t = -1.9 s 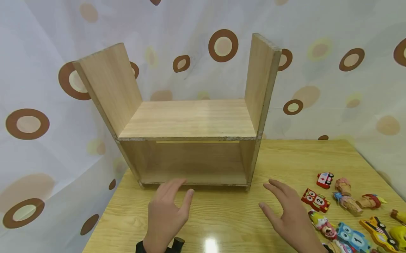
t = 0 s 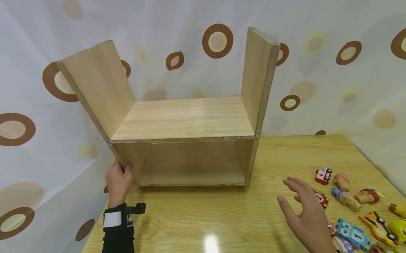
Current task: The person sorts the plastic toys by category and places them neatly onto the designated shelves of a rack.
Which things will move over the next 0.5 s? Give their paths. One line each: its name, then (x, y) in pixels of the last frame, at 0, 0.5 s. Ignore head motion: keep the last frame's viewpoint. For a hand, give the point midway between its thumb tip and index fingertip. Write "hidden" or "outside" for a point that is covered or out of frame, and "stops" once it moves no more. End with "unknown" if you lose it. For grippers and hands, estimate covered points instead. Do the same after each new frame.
wooden shelf rack: (185, 138) (207, 141)
left hand: (137, 161) (153, 163)
right hand: (282, 184) (296, 189)

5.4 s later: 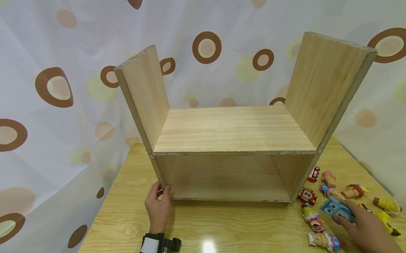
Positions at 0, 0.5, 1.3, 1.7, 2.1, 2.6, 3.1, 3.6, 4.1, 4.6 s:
blue owl toy: (337, 209) (325, 193) (254, 180) (222, 175) (195, 172) (182, 174) (178, 180) stops
right hand: (333, 207) (324, 189) (255, 175) (225, 170) (200, 167) (188, 170) (183, 176) (189, 172) (209, 176) (287, 178)

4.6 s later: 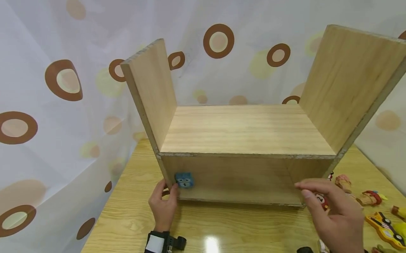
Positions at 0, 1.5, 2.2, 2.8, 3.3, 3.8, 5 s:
red owl toy: (321, 201) (318, 200) (319, 199) (320, 199) (335, 194) (360, 192) (234, 184)
right hand: (302, 184) (315, 193) (309, 194) (315, 194) (335, 187) (360, 182) (236, 178)

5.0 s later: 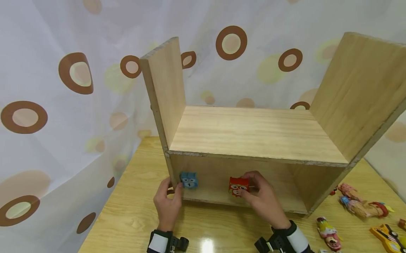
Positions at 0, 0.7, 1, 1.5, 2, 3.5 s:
red owl toy: (239, 186) (212, 184) (210, 182) stops
right hand: (242, 181) (218, 180) (215, 177) (213, 178) (224, 177) (316, 184)

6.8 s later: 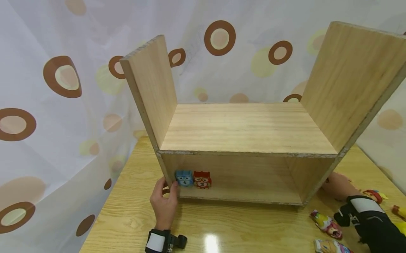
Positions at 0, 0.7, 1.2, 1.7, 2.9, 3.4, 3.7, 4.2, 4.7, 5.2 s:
red and white toy ambulance: hidden (339, 178) (347, 175) (360, 172) (256, 184) (240, 182) (234, 183) (224, 186) stops

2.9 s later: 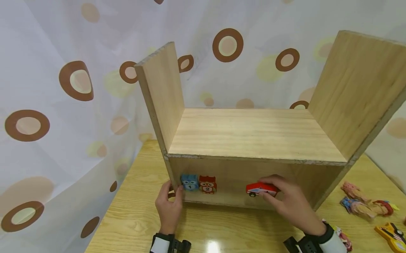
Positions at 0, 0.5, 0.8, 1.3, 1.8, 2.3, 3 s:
red and white toy ambulance: (262, 190) (246, 187) (240, 188) (229, 190) stops
right hand: (260, 186) (245, 183) (239, 184) (230, 186) (229, 186) (232, 184) (261, 189)

